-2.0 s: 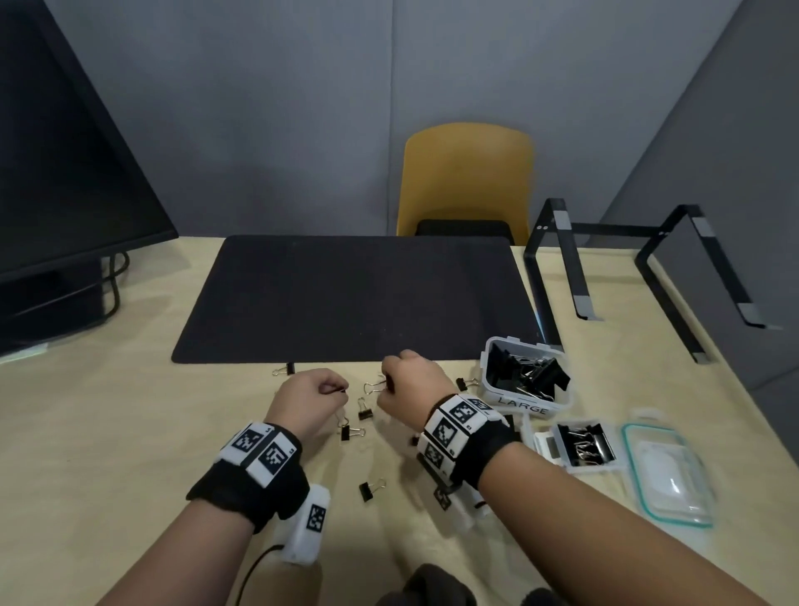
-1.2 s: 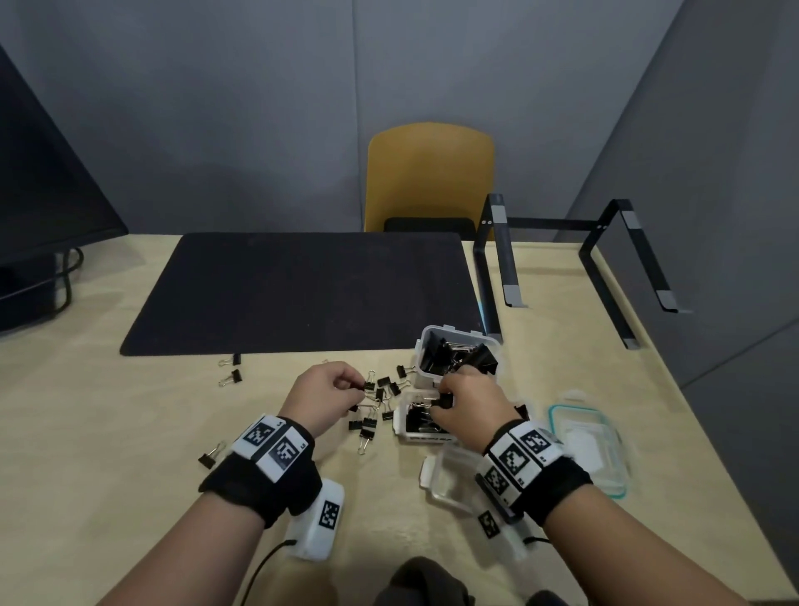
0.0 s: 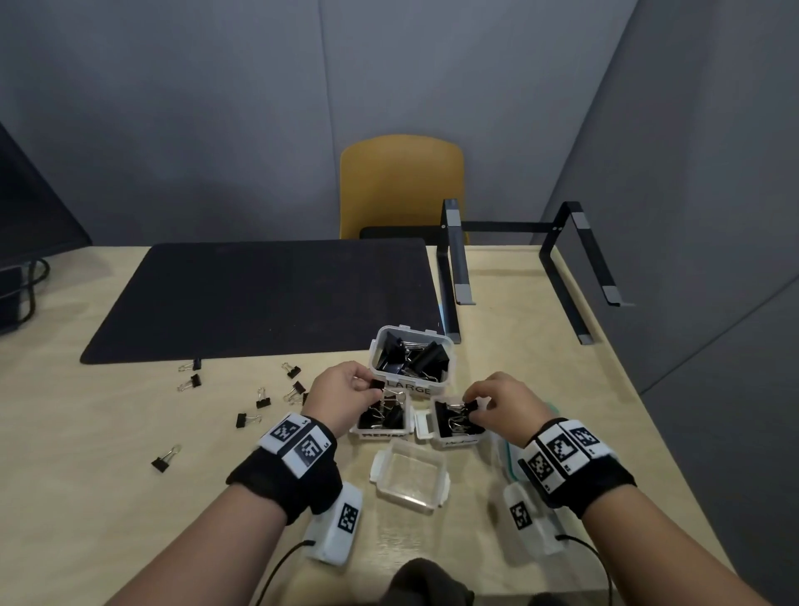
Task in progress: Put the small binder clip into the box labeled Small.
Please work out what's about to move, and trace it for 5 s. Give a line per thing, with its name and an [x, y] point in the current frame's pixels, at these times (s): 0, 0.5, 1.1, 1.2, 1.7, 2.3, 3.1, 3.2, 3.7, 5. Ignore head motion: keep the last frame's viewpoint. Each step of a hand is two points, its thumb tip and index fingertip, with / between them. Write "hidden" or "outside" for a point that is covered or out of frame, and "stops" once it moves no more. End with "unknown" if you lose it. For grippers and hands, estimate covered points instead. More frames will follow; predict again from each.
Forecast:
small black binder clip: [251, 471] [251, 471] [251, 471] [251, 471] [251, 471] [263, 457] [326, 440] [343, 443] [392, 466] [394, 477]
small black binder clip: hidden hidden hidden hidden hidden hidden [388, 438] [411, 448] [406, 474] [406, 474]
left hand: [380, 389]/[377, 380] [378, 387]/[376, 378] [370, 409]/[370, 391] [371, 409]/[371, 391] [283, 433]/[289, 409] [260, 461]/[265, 446] [321, 446]/[327, 434] [340, 448]/[346, 437] [397, 474]/[398, 450] [304, 433]/[313, 411]
right hand: [470, 413]/[462, 402] [472, 416]/[466, 399] [448, 406]/[439, 392] [438, 405]/[429, 392] [353, 420]/[346, 412] [318, 450]/[316, 432] [379, 439]/[381, 438] [403, 447]/[404, 448] [431, 474]/[428, 449] [319, 459]/[319, 432]

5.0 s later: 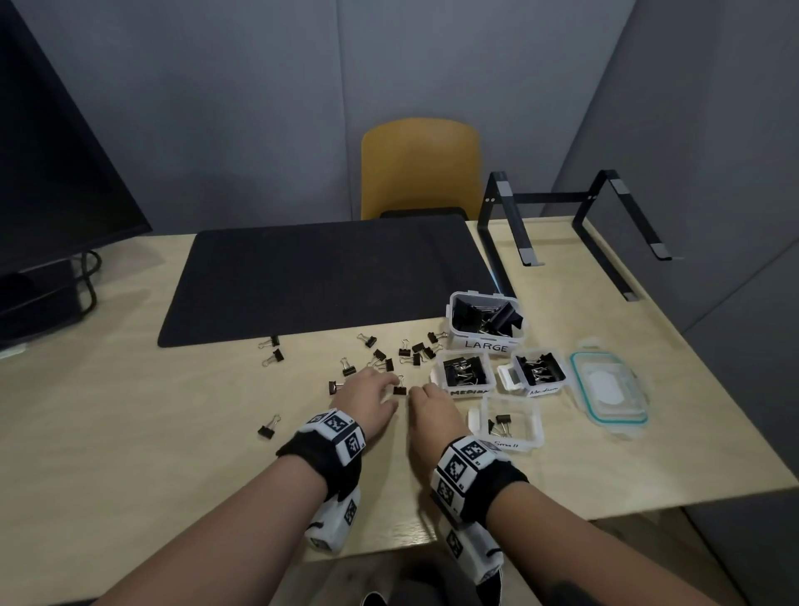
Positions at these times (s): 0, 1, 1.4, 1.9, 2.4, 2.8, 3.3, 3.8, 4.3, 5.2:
small black binder clip: [399, 391] [392, 418] [392, 414] [385, 413] [409, 404] [468, 411] hidden hidden hidden hidden
small black binder clip: hidden hidden hidden [421, 432] [442, 416] [506, 419] hidden hidden hidden hidden
small black binder clip: [333, 387] [333, 387] [333, 387] [333, 387] [333, 387] [333, 387] [333, 387] [347, 393] [362, 400] [475, 398]
left hand: [397, 394]/[399, 375] [399, 420]/[394, 393] [395, 413]/[395, 405] [390, 413]/[388, 407] [412, 402]/[413, 398] [473, 409]/[475, 401] [491, 423]/[494, 401] [358, 397]/[354, 366] [352, 401]/[360, 372] [481, 398]/[487, 355]
right hand: [417, 416]/[409, 392] [429, 427]/[421, 421] [428, 433]/[423, 427] [421, 435]/[421, 419] [440, 416]/[440, 408] [518, 419]/[519, 409] [508, 442]/[510, 399] [429, 433]/[424, 406] [436, 430]/[421, 408] [521, 416]/[520, 410]

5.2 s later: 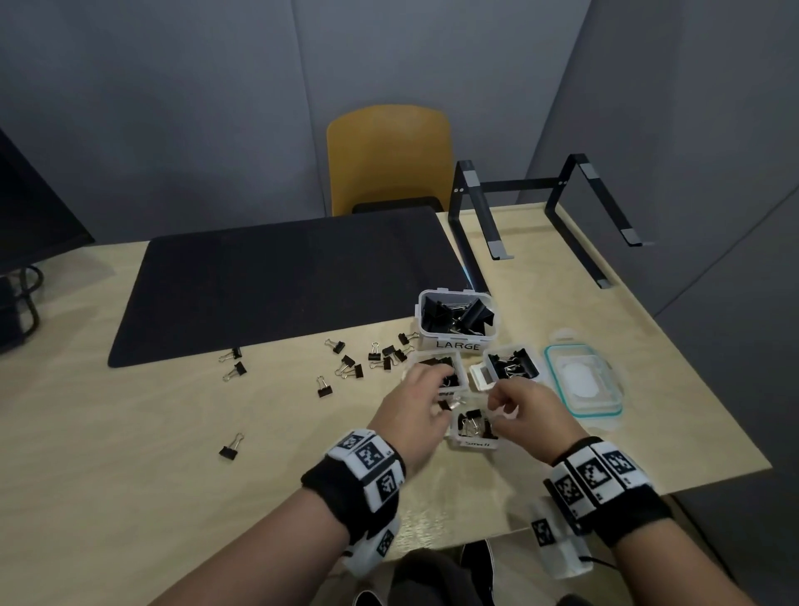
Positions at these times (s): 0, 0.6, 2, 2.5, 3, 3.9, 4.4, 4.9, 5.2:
small black binder clip: [325, 390] hidden [364, 404] [459, 407] hidden hidden hidden hidden hidden
small black binder clip: [348, 361] [348, 361] [348, 361] [348, 361] [350, 362] [343, 379] [377, 386] hidden hidden
small black binder clip: [358, 371] hidden [453, 401] hidden hidden hidden hidden hidden hidden
left hand: [451, 404]/[456, 359] [372, 388]/[370, 358] [372, 408]/[371, 372] [467, 411]/[473, 373] [358, 369]/[356, 349] [341, 379]/[341, 374] [373, 392]/[386, 379] [462, 398]/[467, 380] [395, 357]/[399, 347]
right hand: [493, 419]/[492, 413] [417, 402]/[409, 393] [442, 405]/[444, 401] [494, 397]/[490, 378] [412, 369]/[404, 359] [372, 411]/[372, 383] [432, 398]/[433, 392] [490, 385]/[491, 382] [461, 365]/[460, 366]

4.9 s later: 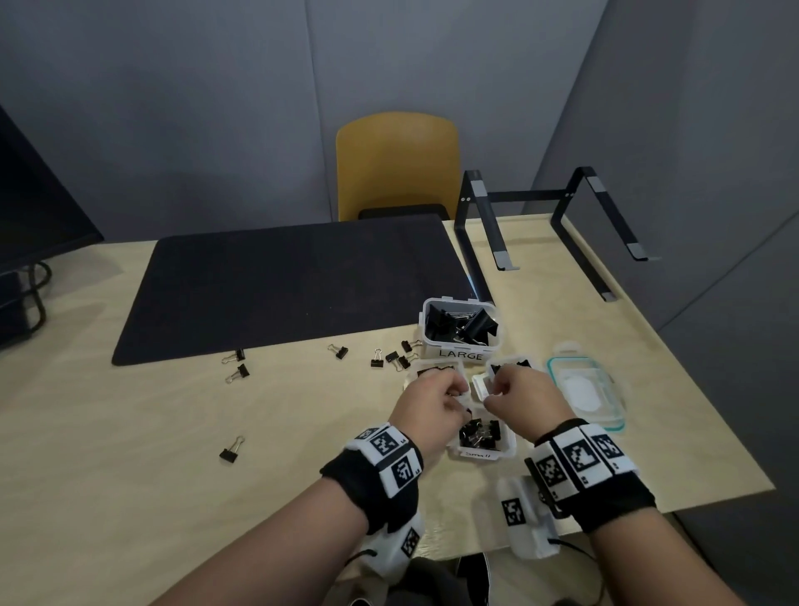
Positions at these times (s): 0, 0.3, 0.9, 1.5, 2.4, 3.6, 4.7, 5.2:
small black binder clip: [341, 352] [341, 352] [341, 352] [341, 352] [341, 352] [344, 355] [366, 363] hidden
small black binder clip: [376, 362] [371, 367] [362, 375] [351, 382] [447, 404] hidden hidden hidden
left hand: [464, 408]/[469, 390] [398, 364]/[402, 354] [359, 373]/[363, 369] [350, 379]/[344, 376] [451, 405]/[458, 378] [339, 360]/[346, 341] [355, 355]/[356, 362] [445, 387]/[447, 397]
right hand: [493, 396]/[493, 393] [464, 375]/[462, 376] [391, 356]/[385, 342] [379, 374]/[379, 359] [478, 410]/[477, 406] [388, 378]/[390, 349] [407, 350]/[404, 344] [490, 410]/[479, 397]

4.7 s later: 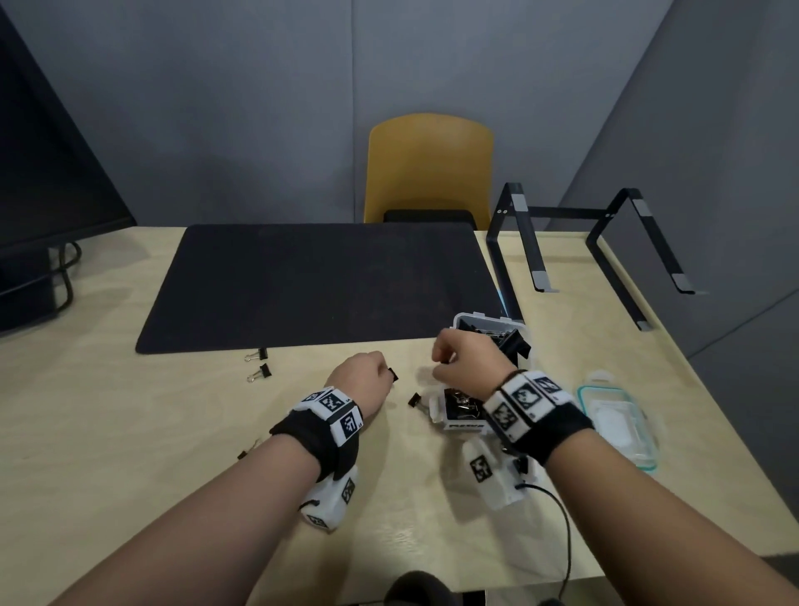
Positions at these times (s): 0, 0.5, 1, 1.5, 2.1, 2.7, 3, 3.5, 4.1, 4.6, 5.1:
small black binder clip: [415, 400] [415, 400] [415, 400] [418, 407] [526, 448] hidden hidden hidden hidden hidden hidden
small black binder clip: [245, 454] [245, 454] [245, 454] [245, 454] [245, 454] [245, 454] [256, 444] [253, 427] [240, 378] hidden hidden
small black binder clip: [265, 370] [265, 370] [265, 370] [265, 370] [265, 370] [265, 370] [265, 370] [265, 370] [302, 387] [339, 404] [467, 417]
small black binder clip: [262, 354] [262, 354] [262, 354] [262, 354] [262, 354] [262, 354] [262, 354] [262, 354] [262, 354] [264, 350] [338, 375]
left hand: [381, 366]/[381, 373] [478, 411]/[478, 422] [417, 392]/[420, 375] [407, 407]/[409, 402] [518, 449]/[518, 444] [342, 440]/[339, 427] [265, 456]/[245, 436] [253, 428]/[251, 430] [234, 378]/[239, 379] [268, 353]/[257, 354] [343, 380]/[327, 386]
right hand: [438, 367]/[436, 361] [522, 440]/[511, 425] [514, 483]/[511, 422] [515, 482]/[511, 428] [520, 480]/[514, 433] [487, 454]/[482, 424] [379, 451]/[373, 426] [294, 407]/[285, 396] [288, 385]/[286, 377] [334, 401]/[330, 397] [467, 419]/[465, 416]

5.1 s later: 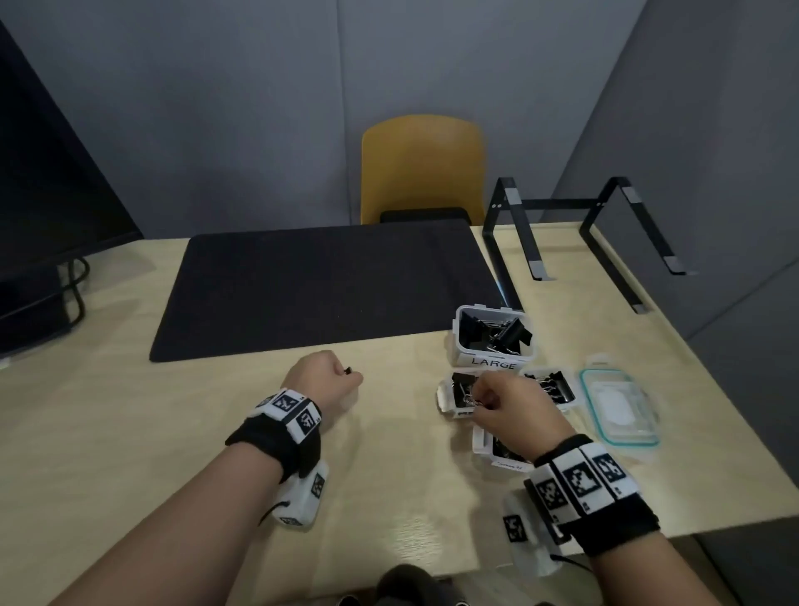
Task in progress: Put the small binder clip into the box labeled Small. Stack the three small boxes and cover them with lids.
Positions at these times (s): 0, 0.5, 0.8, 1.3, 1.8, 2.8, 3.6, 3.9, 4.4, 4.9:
small clear box labeled Medium: [552, 389] [552, 389] [552, 389] [552, 389] [552, 389] [543, 382] [475, 379] stops
small black binder clip: [476, 402] [572, 419] [594, 427] [593, 419] [591, 399] hidden hidden hidden hidden hidden
small black binder clip: [348, 371] [498, 414] hidden hidden hidden hidden hidden hidden hidden hidden
left hand: [354, 375]/[339, 382] [507, 418]/[489, 414] [556, 436]/[534, 416] [471, 387]/[472, 381] [504, 413]/[494, 376] [476, 389]/[456, 349] [480, 419]/[468, 387] stops
right hand: [476, 404]/[473, 402] [554, 419]/[551, 416] [573, 429]/[572, 427] [574, 420]/[572, 420] [576, 402]/[570, 403] [556, 398]/[543, 362] [484, 392]/[476, 354] [485, 401]/[474, 355] [487, 402]/[475, 356] [487, 407]/[470, 346]

